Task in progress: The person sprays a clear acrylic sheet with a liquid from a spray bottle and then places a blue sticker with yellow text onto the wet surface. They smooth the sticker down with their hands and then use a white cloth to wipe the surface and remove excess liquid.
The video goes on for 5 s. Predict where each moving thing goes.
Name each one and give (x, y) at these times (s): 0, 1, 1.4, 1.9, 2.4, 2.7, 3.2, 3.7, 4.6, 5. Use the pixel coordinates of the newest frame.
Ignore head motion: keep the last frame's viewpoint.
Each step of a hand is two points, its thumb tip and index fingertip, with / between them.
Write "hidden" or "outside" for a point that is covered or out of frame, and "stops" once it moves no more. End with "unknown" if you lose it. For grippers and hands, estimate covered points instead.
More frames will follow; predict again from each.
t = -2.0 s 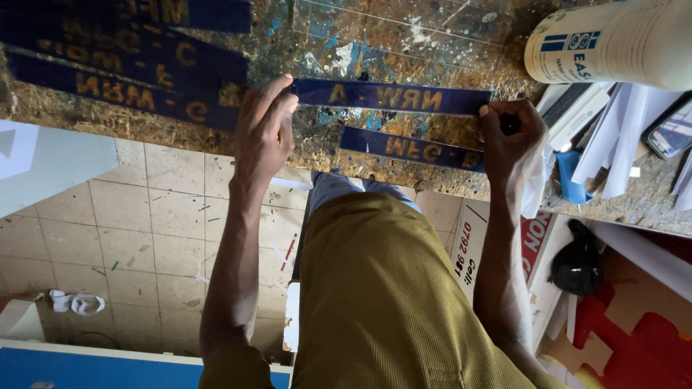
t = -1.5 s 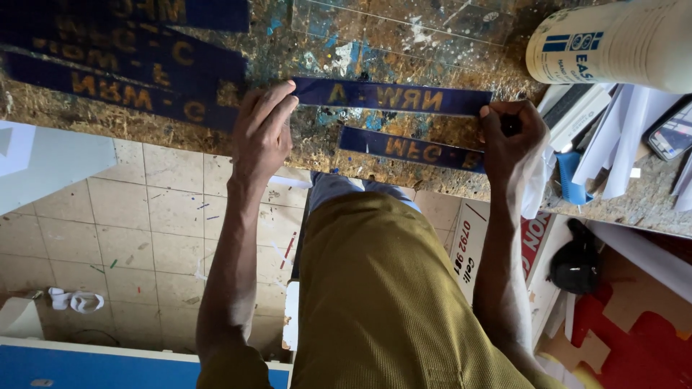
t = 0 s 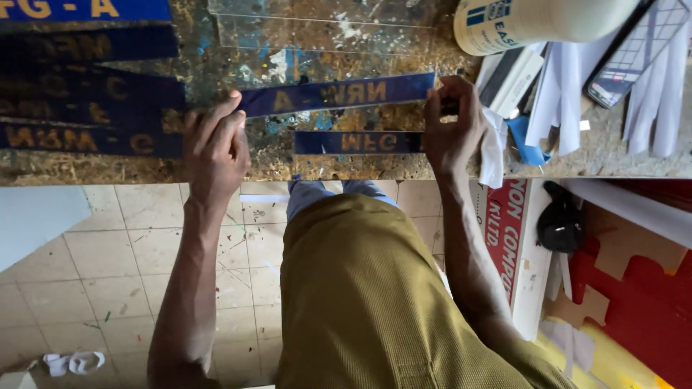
blue NRW - A sticker: (335, 94) (323, 99) (330, 108) (348, 103) (341, 98) (341, 99) (338, 98) (337, 99) (342, 99) (346, 98)
left hand: (242, 116)/(244, 116) (239, 117)/(245, 115) (241, 120)/(244, 118) (243, 120)/(246, 121) (242, 118)/(246, 117) (243, 118)/(248, 119) (245, 118)/(250, 118) (242, 121)/(250, 121) (245, 122)/(250, 116) (339, 126)/(348, 114)
right hand: (436, 88)/(445, 79) (418, 100)/(452, 76) (433, 123)/(478, 98) (469, 108)/(495, 99) (452, 97)/(473, 95) (448, 98)/(464, 96) (448, 95)/(456, 99) (440, 94)/(447, 100) (451, 94)/(453, 94) (443, 131)/(437, 116)

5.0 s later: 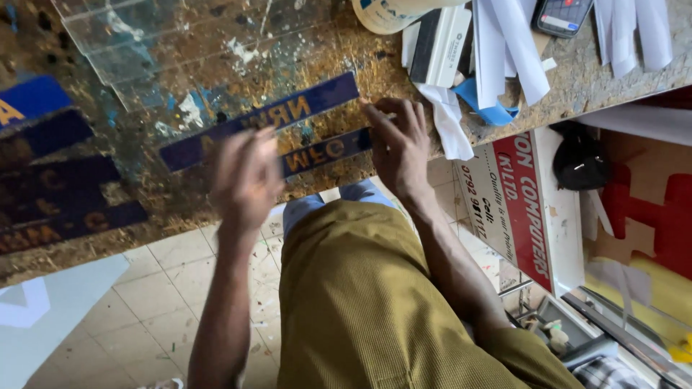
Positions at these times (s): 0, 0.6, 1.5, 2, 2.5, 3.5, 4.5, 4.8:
blue NRW - A sticker: (261, 121) (259, 120) (252, 124) (251, 121) (254, 119) (253, 124) (248, 127) (247, 127)
left hand: (264, 150)/(268, 136) (328, 121)/(341, 99) (337, 157)/(297, 112) (355, 139)/(314, 95) (266, 115)/(262, 96) (290, 150)/(269, 118) (212, 196)/(162, 166) (209, 193)/(166, 167)
right hand: (377, 121)/(363, 109) (372, 121)/(352, 99) (360, 113)/(338, 72) (364, 113)/(335, 77) (363, 110)/(337, 75) (324, 149)/(285, 116) (322, 145)/(291, 113) (320, 146)/(289, 114)

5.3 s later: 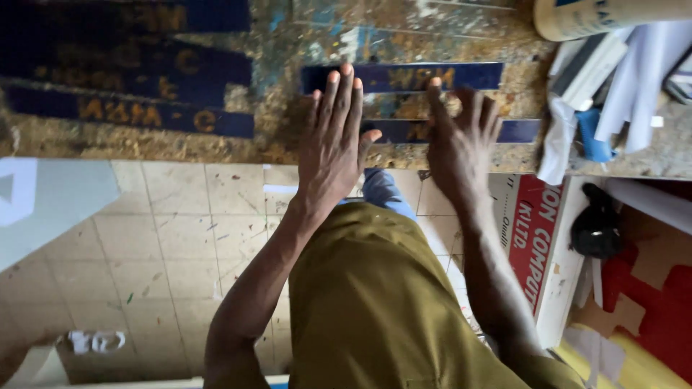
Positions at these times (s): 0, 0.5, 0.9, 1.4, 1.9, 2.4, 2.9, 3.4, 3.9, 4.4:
blue NRW - A sticker: (402, 78) (398, 77) (396, 77) (404, 76) (403, 79) (399, 78) (396, 82) (395, 91) (467, 96) (440, 116)
clear acrylic strip: (402, 79) (402, 79) (402, 79) (402, 79) (402, 79) (402, 79) (400, 83) (401, 93) (478, 102) (449, 126)
left hand: (385, 132)/(359, 81) (377, 133)/(347, 74) (374, 126)/(356, 71) (379, 128)/(355, 72) (384, 107)/(369, 81) (429, 95)/(426, 63) (426, 99)/(411, 68) (430, 99)/(417, 74) (497, 37)/(476, 48) (493, 123)/(482, 113)
right hand: (444, 127)/(434, 80) (383, 119)/(412, 71) (398, 117)/(433, 64) (457, 113)/(493, 70) (454, 91)/(459, 59) (498, 98)/(514, 76) (518, 112)/(527, 95) (473, 87)/(488, 55) (532, 100)/(528, 97) (518, 108)/(509, 106)

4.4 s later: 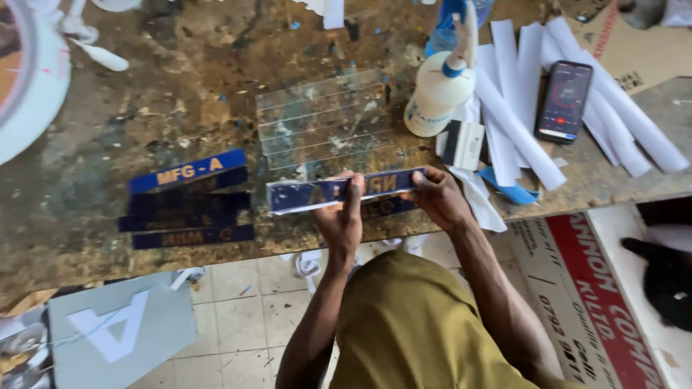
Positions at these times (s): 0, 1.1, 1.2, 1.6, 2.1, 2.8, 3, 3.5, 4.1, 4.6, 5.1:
blue NRW - A sticker: (346, 189) (354, 185) (352, 188) (349, 189) (350, 180) (353, 176) (342, 180) (329, 179) (347, 178) (311, 165) (320, 163)
clear acrylic strip: (346, 191) (353, 187) (351, 190) (349, 191) (350, 181) (354, 178) (342, 182) (329, 180) (347, 179) (311, 166) (320, 165)
left hand: (363, 181)/(355, 178) (316, 207)/(309, 199) (326, 202)/(315, 194) (317, 197)/(307, 188) (302, 188)/(304, 182) (286, 201)/(300, 192) (268, 202)/(288, 192) (264, 202)/(257, 192) (234, 201)/(231, 191) (324, 205)/(296, 175) (224, 199)/(215, 185)
right hand: (411, 175)/(407, 175) (420, 157)/(414, 163) (417, 160)/(411, 166) (416, 165)/(412, 170) (406, 161)/(401, 169) (365, 174)/(358, 176) (355, 179)/(348, 180) (342, 181)/(335, 183) (350, 178)/(344, 182) (321, 161)/(313, 163) (330, 161)/(323, 159)

